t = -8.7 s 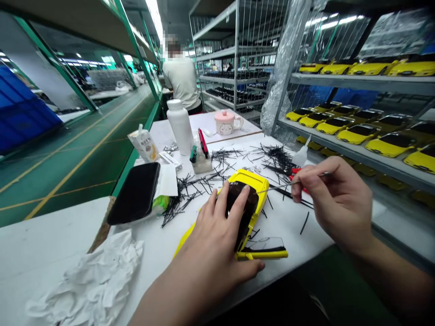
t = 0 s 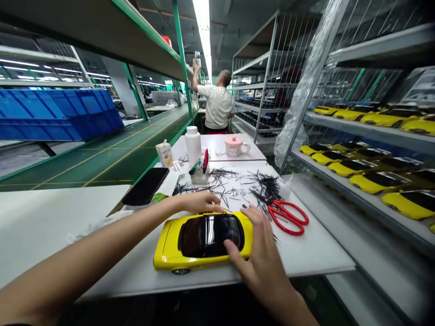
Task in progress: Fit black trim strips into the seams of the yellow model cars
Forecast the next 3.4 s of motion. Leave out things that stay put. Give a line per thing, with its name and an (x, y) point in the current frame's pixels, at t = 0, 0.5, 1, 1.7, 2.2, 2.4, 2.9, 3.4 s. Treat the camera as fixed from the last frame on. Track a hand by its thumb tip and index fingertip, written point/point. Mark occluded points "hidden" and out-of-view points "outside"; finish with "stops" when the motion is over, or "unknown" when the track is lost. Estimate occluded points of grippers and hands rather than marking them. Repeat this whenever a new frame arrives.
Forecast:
yellow model car: (207, 240) (206, 239) (206, 239) (216, 238) stops
black tweezers: (259, 224) (259, 224) (259, 224) (275, 231) (245, 248) (239, 248) (239, 235) (238, 237)
left hand: (226, 213)/(211, 214) (223, 209)/(213, 207) (195, 218)/(201, 200) (203, 258)/(182, 224) stops
right hand: (234, 244)/(240, 219) (228, 251)/(227, 222) (246, 260)/(239, 240) (258, 235)/(257, 225) (221, 251)/(218, 252) (219, 248)/(214, 253) (220, 243)/(217, 244) (221, 248)/(216, 249)

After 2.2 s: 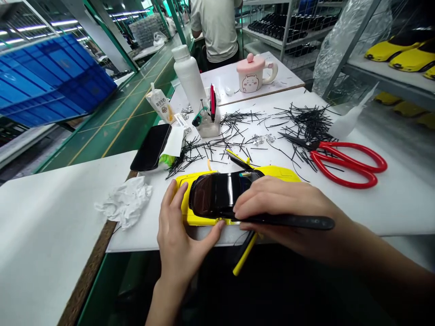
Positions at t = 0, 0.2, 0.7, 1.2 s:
black tweezers: (282, 221) (270, 219) (271, 204) (268, 206)
right hand: (242, 225)/(239, 226) (240, 219)/(233, 225) (239, 216)/(235, 218) (242, 221)/(235, 222)

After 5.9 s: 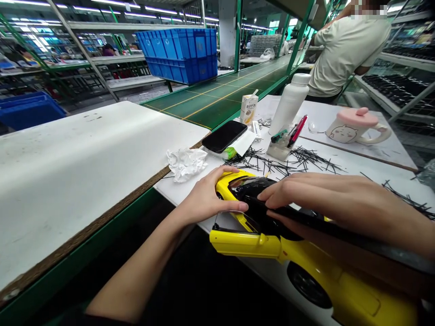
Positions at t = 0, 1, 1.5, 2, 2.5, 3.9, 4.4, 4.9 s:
yellow model car: (299, 244) (302, 246) (302, 245) (302, 248) (302, 246) (270, 211) (276, 210) (276, 210)
black tweezers: (340, 235) (315, 186) (339, 227) (334, 241) (323, 210) (374, 254) (429, 283) (360, 257)
thin black trim strip: hidden hidden hidden hidden hidden hidden (273, 253) (245, 243)
left hand: (250, 208)/(240, 172) (252, 212)/(242, 175) (251, 213)/(241, 176) (252, 212)/(241, 177) (251, 213)/(240, 176) (247, 216)/(251, 221) (247, 214)/(251, 224) (237, 218)/(239, 226)
right hand: (291, 239)/(268, 214) (264, 200)/(266, 207) (284, 221)/(273, 227) (276, 212)/(267, 229) (274, 210)/(268, 217) (288, 247)/(294, 253) (399, 269)/(416, 294) (352, 189)/(348, 192)

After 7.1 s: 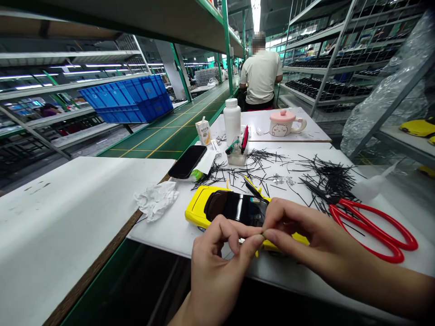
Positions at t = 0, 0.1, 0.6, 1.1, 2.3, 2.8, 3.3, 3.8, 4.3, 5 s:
yellow model car: (241, 216) (241, 216) (241, 216) (241, 216) (241, 216) (241, 216) (241, 216) (229, 216) (233, 219) (235, 219)
thin black trim strip: (262, 235) (262, 234) (262, 233) (265, 236) (264, 242) (254, 237) (249, 235) (244, 250) (239, 240) (250, 249)
left hand: (255, 234)/(232, 256) (255, 234)/(234, 256) (255, 237)/(233, 259) (258, 239)/(237, 261) (263, 240)/(239, 251) (228, 229)/(221, 243) (226, 229)/(225, 241) (226, 229)/(219, 243) (224, 228)/(219, 233) (229, 226)/(224, 228)
right hand: (264, 232)/(267, 242) (267, 232)/(269, 240) (274, 239)/(265, 244) (275, 239)/(276, 254) (300, 268)/(272, 259) (281, 242)/(278, 255) (284, 247)/(286, 256) (244, 232)/(229, 228) (253, 240)/(240, 238) (249, 239)/(249, 245)

